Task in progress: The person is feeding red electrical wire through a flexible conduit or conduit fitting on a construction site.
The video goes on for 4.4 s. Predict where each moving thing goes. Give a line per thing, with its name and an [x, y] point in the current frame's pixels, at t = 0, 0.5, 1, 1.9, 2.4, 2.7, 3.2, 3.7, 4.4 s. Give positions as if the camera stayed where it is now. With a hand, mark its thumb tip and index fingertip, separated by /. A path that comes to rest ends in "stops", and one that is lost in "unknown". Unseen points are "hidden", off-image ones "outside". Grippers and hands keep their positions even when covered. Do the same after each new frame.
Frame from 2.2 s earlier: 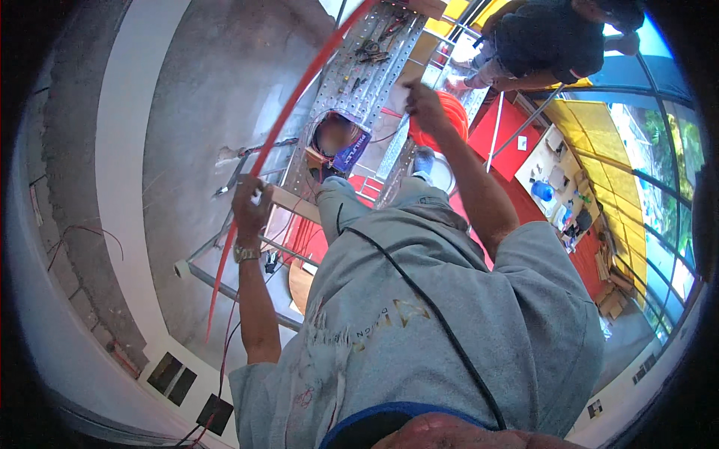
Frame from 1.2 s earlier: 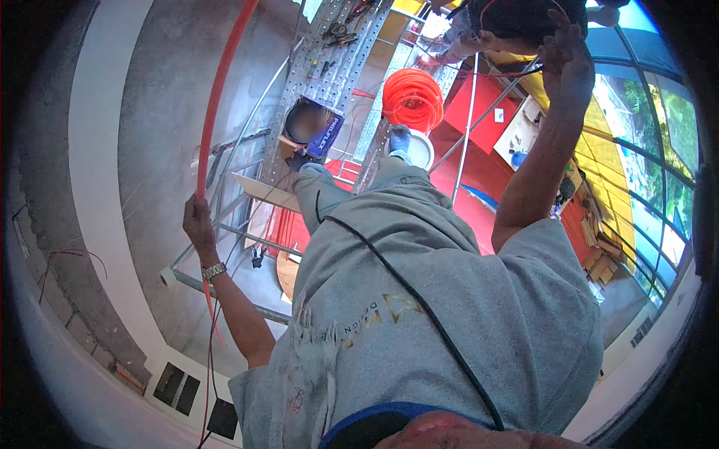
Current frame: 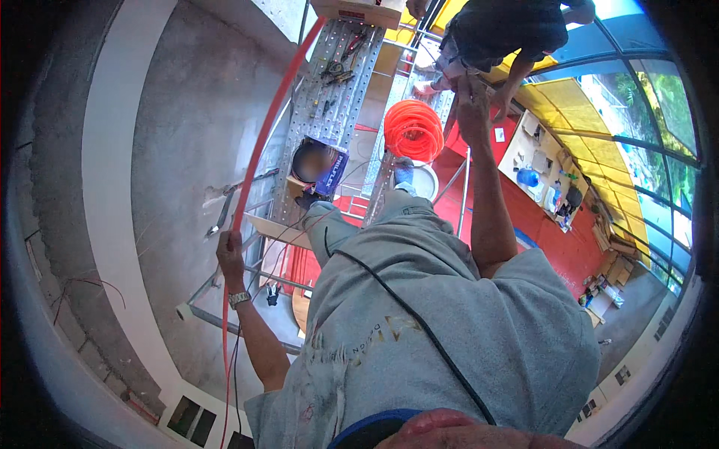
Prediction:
orange flexible conduit: [250, 174] [264, 179] [263, 181] [286, 192] [292, 188] stops
red and black electrical wires: [449, 95] [449, 137] [433, 159] [418, 161] [418, 159] [420, 161] [418, 164] stops
left hand: [234, 231]/[236, 234] [248, 227]/[248, 230] [248, 226]/[247, 228] [270, 225]/[267, 230] [275, 220]/[272, 224] stops
right hand: [460, 75]/[454, 76] [454, 89]/[443, 93] [445, 111]/[434, 117] [432, 112]/[424, 113] [432, 110]/[425, 109] [430, 109]/[425, 115] [429, 114]/[423, 119] stops

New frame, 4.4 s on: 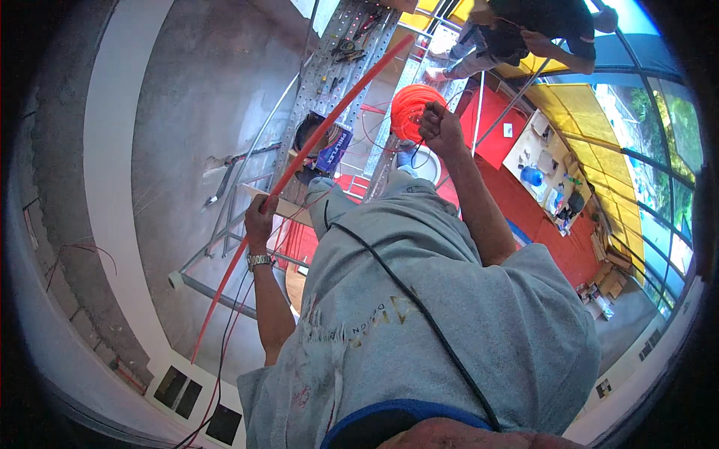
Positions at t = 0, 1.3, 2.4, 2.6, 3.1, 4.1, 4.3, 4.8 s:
right hand: [434, 99]/[431, 104] [443, 103]/[439, 104] [445, 103]/[439, 105] [445, 102]/[437, 103] [445, 103]/[439, 103] stops

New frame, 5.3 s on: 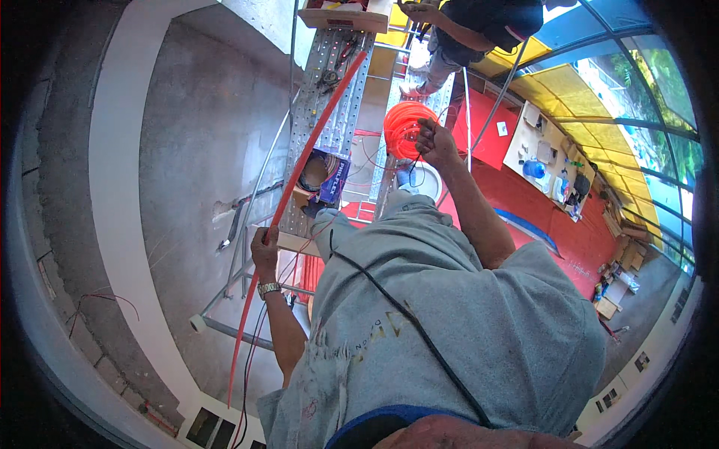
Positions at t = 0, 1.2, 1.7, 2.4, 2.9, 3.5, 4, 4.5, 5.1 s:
orange flexible conduit: [286, 193] [287, 195] [288, 196] [286, 195] [294, 195] [306, 194] [297, 198] [270, 249] [277, 250]
red and black electrical wires: [415, 164] [414, 165] [414, 165] [414, 165] [414, 163] [417, 166] [275, 298] [266, 324] [267, 329]
left hand: [276, 225]/[272, 232] [276, 225]/[273, 232] [278, 225]/[274, 232] [277, 224]/[274, 230] [282, 224]/[279, 231] [295, 217]/[289, 224] [291, 215]/[284, 220] [292, 216]/[283, 221] [299, 219]/[290, 223]

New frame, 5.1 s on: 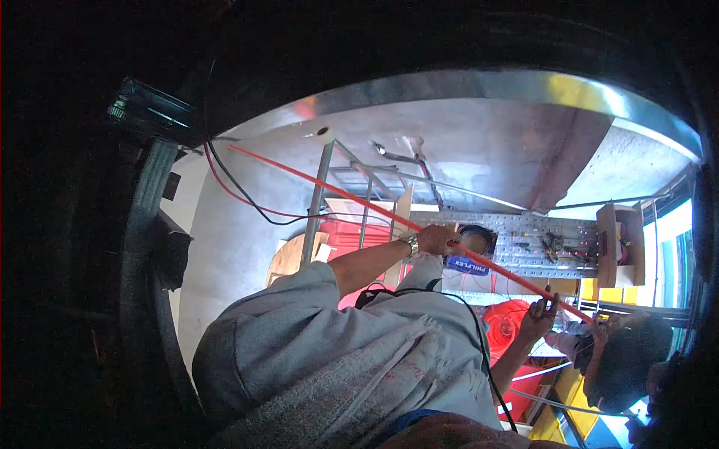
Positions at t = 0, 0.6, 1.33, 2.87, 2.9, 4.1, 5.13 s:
orange flexible conduit: [427, 231] [446, 241] [446, 243] [438, 240] [438, 240] [469, 253] [473, 262]
red and black electrical wires: [337, 218] [362, 224] [301, 216] [355, 219] [355, 219] [416, 245] [429, 253]
left hand: [461, 253]/[451, 242] [454, 254]/[454, 243] [380, 228]/[380, 232] [393, 209]/[397, 214] stops
right hand: [553, 301]/[557, 288] [557, 300]/[558, 287] [544, 290]/[550, 277] [547, 298]/[549, 285] [547, 298]/[549, 285] [550, 292]/[548, 284] [545, 299]/[542, 291]

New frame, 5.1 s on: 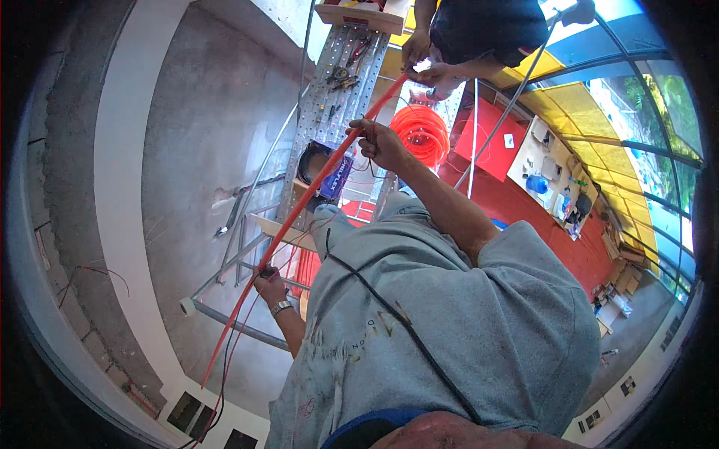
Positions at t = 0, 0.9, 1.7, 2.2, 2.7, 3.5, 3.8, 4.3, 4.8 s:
orange flexible conduit: [301, 204] [288, 225] [301, 201] [294, 200] stops
red and black electrical wires: [290, 245] [285, 255] [301, 237] [299, 235] [300, 229] stops
left hand: [251, 264]/[259, 264] [260, 258]/[265, 258] [284, 231]/[278, 241] stops
right hand: [364, 120]/[354, 123] [366, 126]/[355, 118] [359, 121]/[349, 124] [382, 118]/[370, 117] [414, 112]/[404, 107] [416, 111]/[406, 110] stops

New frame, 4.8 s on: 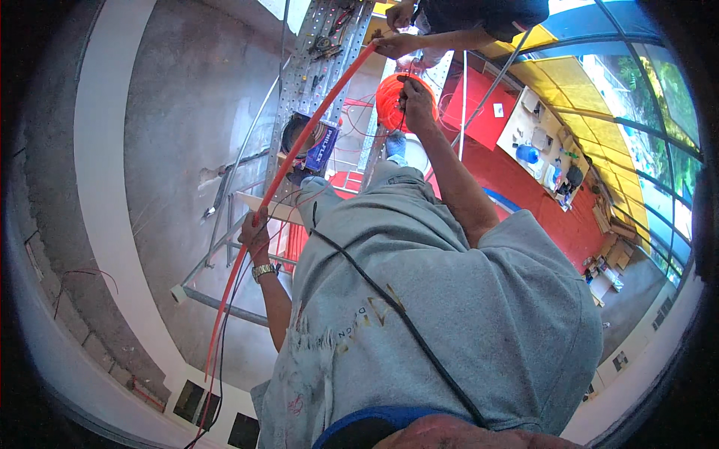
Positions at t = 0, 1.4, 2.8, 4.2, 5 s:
orange flexible conduit: [279, 177] [261, 211] [278, 185] [284, 170] [283, 171]
red and black electrical wires: [282, 204] [259, 252] [271, 208] [284, 201] [283, 202]
right hand: [406, 78]/[397, 75] [402, 82]/[398, 77] [397, 89]/[392, 81] [402, 79]/[393, 79] [397, 78]/[387, 76]

